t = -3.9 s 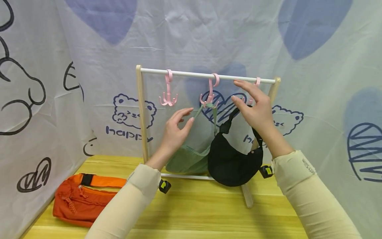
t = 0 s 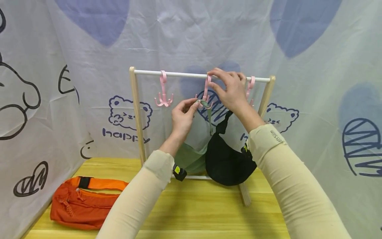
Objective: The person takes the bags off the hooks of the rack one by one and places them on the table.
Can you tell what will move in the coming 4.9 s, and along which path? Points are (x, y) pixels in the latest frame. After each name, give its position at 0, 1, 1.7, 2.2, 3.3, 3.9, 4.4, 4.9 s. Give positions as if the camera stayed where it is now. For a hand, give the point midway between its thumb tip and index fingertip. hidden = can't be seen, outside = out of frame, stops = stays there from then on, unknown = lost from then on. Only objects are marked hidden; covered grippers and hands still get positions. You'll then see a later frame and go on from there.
green shoulder bag: (190, 160) (189, 154) (191, 152) (191, 154) (190, 155) (189, 158) (187, 162) (182, 165)
left hand: (196, 101) (198, 96) (201, 92) (204, 92) (204, 93) (201, 96) (192, 98) (181, 99)

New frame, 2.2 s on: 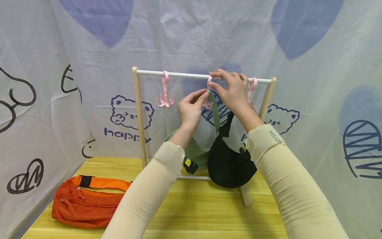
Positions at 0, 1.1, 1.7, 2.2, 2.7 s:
green shoulder bag: (193, 153) (192, 155) (190, 158) (188, 162) (184, 164)
left hand: (205, 92) (206, 93) (203, 97) (194, 99) (183, 100)

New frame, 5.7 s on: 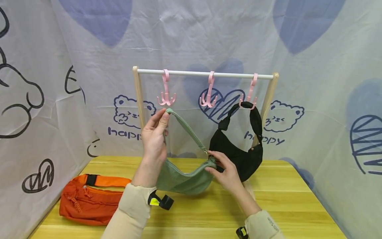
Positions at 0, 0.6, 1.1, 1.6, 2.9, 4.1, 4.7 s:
green shoulder bag: (183, 182) (186, 183) (188, 185) (192, 185) (201, 188) (198, 194) (196, 198)
left hand: (167, 111) (162, 113) (162, 119) (161, 128) (162, 151) (170, 167) (167, 168)
right hand: (206, 159) (209, 158) (213, 159) (219, 159) (228, 163) (223, 165) (220, 169)

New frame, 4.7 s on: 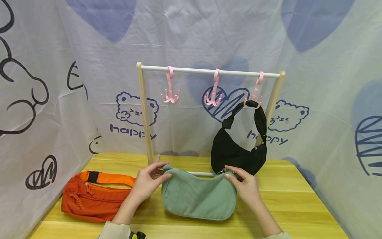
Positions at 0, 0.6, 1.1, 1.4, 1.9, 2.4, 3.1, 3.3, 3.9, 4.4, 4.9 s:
green shoulder bag: (199, 197) (199, 199) (198, 200) (197, 200) (197, 202) (197, 202) (198, 203) (198, 204) (201, 205) stops
left hand: (170, 166) (170, 169) (170, 170) (169, 171) (169, 175) (170, 178) (170, 177) (170, 176) (173, 166) (185, 156) (201, 140)
right hand: (223, 168) (219, 172) (217, 173) (216, 174) (214, 176) (214, 178) (216, 179) (217, 179) (222, 176) (230, 165) (244, 146)

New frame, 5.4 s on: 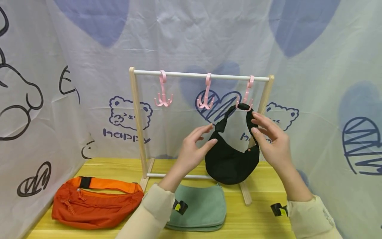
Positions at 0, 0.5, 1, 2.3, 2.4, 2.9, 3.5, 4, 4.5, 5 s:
left hand: (212, 132) (222, 119) (229, 109) (232, 106) (232, 107) (233, 106) (232, 103) (233, 101) (234, 99) (235, 97)
right hand: (249, 122) (247, 96) (247, 79) (244, 83) stops

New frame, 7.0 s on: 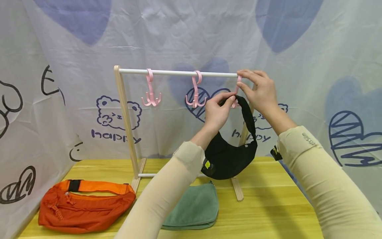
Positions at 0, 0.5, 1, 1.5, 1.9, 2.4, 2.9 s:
black shoulder bag: (229, 159) (229, 162) (225, 165) (217, 168) (214, 168) (210, 169) (206, 170)
left hand: (232, 95) (230, 98) (224, 99) (215, 100) (210, 101) (204, 100) (198, 100)
right hand: (234, 80) (234, 80) (235, 80) (242, 85) (242, 96) (237, 114) (229, 133)

